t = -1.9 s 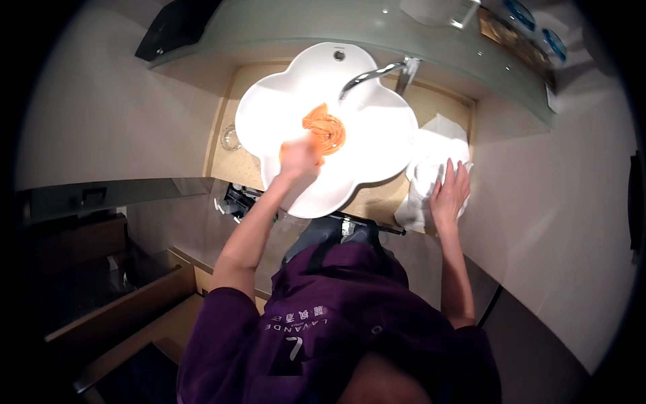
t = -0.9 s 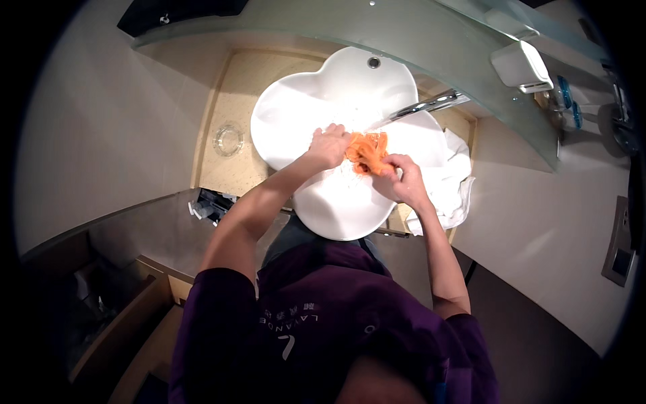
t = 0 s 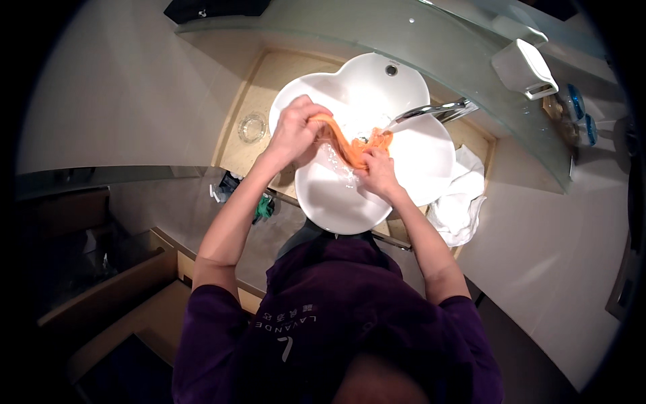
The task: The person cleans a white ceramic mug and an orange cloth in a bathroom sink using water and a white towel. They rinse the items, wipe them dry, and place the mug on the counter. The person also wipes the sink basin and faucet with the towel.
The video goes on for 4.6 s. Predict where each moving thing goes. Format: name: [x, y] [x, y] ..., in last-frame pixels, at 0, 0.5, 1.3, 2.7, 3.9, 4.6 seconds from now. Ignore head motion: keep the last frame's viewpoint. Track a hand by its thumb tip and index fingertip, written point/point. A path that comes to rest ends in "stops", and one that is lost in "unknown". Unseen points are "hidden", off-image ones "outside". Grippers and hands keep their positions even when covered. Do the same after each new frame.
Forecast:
orange cloth: [352, 147] [354, 120] [363, 147] [365, 145] [353, 129] [355, 140]
left hand: [318, 123]/[326, 118] [309, 102]/[310, 96] [328, 147]/[331, 148] [347, 137]/[354, 135] [326, 107]/[327, 92] [344, 131]/[348, 127]
right hand: [360, 170]/[363, 159] [410, 140]/[417, 136] [410, 170]/[410, 164] [413, 177]/[408, 170] [393, 130]/[387, 136] [349, 150]/[351, 145]

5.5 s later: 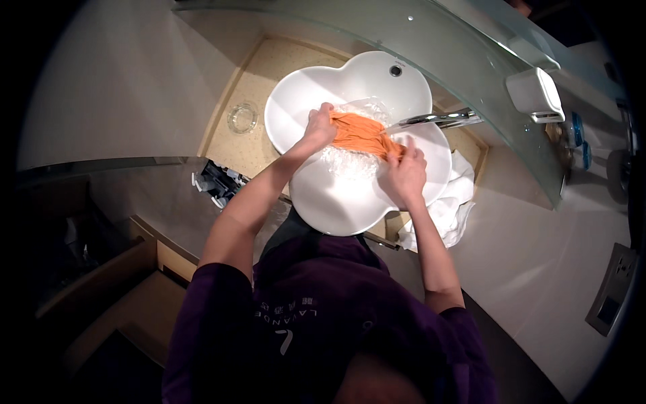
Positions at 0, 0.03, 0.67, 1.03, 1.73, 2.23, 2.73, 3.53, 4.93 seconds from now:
orange cloth: [360, 134] [358, 135] [361, 130] [356, 156] [366, 140] [359, 149] [351, 142] [373, 98] [352, 109]
left hand: [332, 128]/[329, 107] [329, 129]/[328, 109] [340, 133]/[349, 107] [341, 130]/[348, 111] [370, 169]/[382, 167] [399, 144]/[397, 134] [340, 118]/[342, 105] [379, 102]/[391, 79] [361, 102]/[371, 73]
right hand: [393, 151]/[406, 142] [388, 154]/[403, 141] [363, 147]/[379, 122] [380, 172]/[383, 160] [400, 175]/[400, 167] [405, 177]/[405, 168] [419, 174]/[434, 160] [312, 203]/[314, 182] [370, 165]/[366, 156]

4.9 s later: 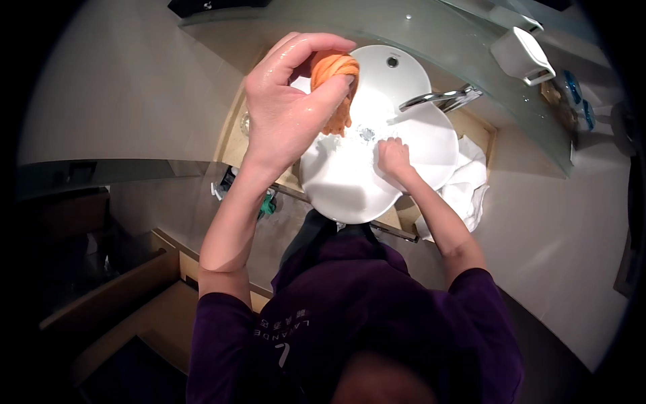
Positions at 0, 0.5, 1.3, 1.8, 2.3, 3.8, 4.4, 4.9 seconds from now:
orange cloth: [334, 81] [348, 87] [379, 135] [371, 147] [366, 151] [353, 148] [322, 137] [316, 135]
left hand: [341, 74]/[344, 48] [352, 82]/[355, 57] [352, 118]/[359, 124] [383, 114]/[380, 119] [361, 109]/[370, 116] [354, 123]/[366, 136] [319, 140]/[319, 134] [306, 135]/[307, 131]
right hand: [379, 157]/[375, 148] [363, 138]/[368, 134] [402, 126]/[382, 120] [359, 158]/[359, 155] [364, 148]/[349, 150] [382, 151]/[372, 135] [433, 118]/[431, 113] [454, 102]/[445, 82]

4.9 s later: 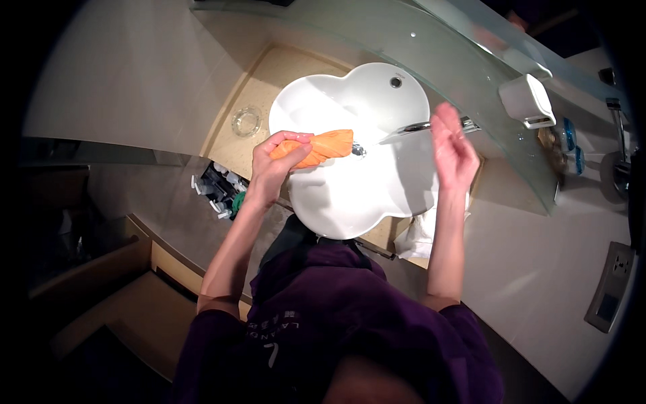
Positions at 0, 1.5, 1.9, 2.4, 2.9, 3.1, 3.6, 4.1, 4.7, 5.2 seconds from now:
orange cloth: [317, 147] [375, 185] [369, 171] [365, 171] [361, 172] [357, 177] [348, 189] [348, 167] [314, 166] [293, 129]
left hand: [307, 147]/[308, 142] [362, 193]/[371, 188] [367, 151]/[362, 159] [368, 156]/[387, 153] [370, 169]/[375, 173] [367, 167]/[369, 176] [365, 164]/[355, 173] [354, 177]/[344, 159] [328, 173]/[326, 127] [299, 153]/[313, 114]
right hand: [455, 136]/[450, 114] [381, 152]/[357, 161] [377, 157]/[372, 149] [341, 182]/[334, 178] [316, 203]/[323, 195] [317, 200]/[320, 191] [305, 205]/[312, 200] [343, 212]/[339, 206] [448, 114]/[459, 107] [370, 183]/[371, 169]

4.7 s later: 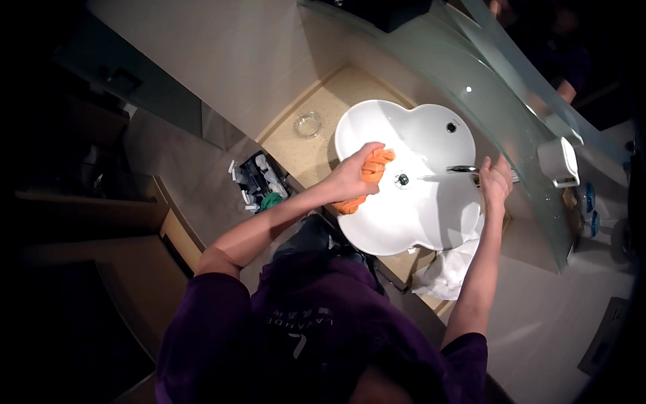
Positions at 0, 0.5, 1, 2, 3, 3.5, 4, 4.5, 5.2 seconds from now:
orange cloth: [369, 175] [358, 141] [319, 93] [323, 100] stops
white towel: [447, 270] [447, 270] [447, 270] [455, 267] [468, 249] [461, 258] [465, 256] [480, 226] [472, 233]
clear glass ashtray: [308, 125] [308, 125] [308, 125] [300, 129] [458, 216] [435, 238] [445, 261] [511, 128] [495, 100]
left hand: [374, 188]/[382, 147] [353, 163]/[374, 133] [322, 102]/[335, 89] [295, 131]/[295, 135] [452, 196]/[459, 202] [443, 229]/[442, 227] [447, 247]/[435, 239] [491, 99]/[478, 102] [484, 83]/[474, 83]
right hand: [486, 162]/[496, 158] [405, 210]/[408, 198] [398, 218]/[400, 208] [447, 292]/[444, 300] [429, 252]/[434, 234] [452, 261]/[459, 249] [464, 265]/[451, 245] [478, 175]/[490, 160] [484, 223]/[495, 213]

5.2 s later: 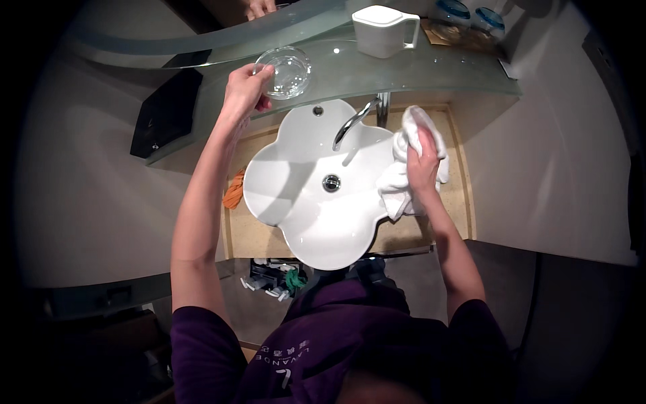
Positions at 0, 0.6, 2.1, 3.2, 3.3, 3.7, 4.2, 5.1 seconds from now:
white towel: [410, 165] [417, 163] [424, 196] [301, 226] [272, 224] [286, 183] [307, 191] [289, 189]
left hand: [272, 69]/[273, 75] [264, 76]/[260, 81] [222, 94]/[212, 96] [318, 262]/[326, 251] [278, 259]/[290, 248] [277, 211]/[266, 188] [305, 215]/[298, 187] [308, 199]/[307, 177]
right hand: [413, 143]/[413, 126] [401, 138]/[386, 126] [392, 162]/[390, 150] [269, 207]/[269, 188] [249, 210]/[247, 191] [295, 140]/[297, 120] [375, 164]/[374, 146] [330, 193]/[330, 172]

